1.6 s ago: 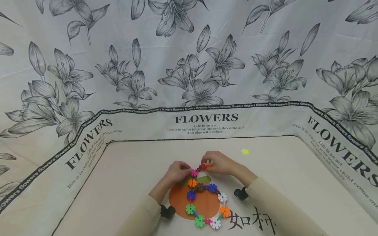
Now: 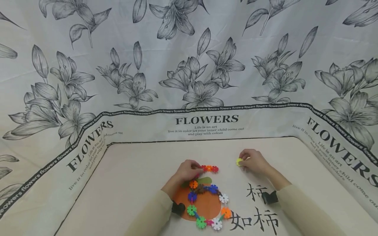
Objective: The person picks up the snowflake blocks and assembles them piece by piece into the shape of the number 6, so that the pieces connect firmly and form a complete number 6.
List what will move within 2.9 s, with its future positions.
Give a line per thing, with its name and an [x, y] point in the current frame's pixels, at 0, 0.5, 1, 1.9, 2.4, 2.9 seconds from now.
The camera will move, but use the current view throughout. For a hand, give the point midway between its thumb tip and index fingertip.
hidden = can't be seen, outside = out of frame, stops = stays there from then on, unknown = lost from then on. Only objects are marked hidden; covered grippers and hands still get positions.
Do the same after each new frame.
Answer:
yellow snowflake block: [239, 161] [224, 169] [222, 171] stops
right hand: [244, 161] [232, 169] [229, 171] stops

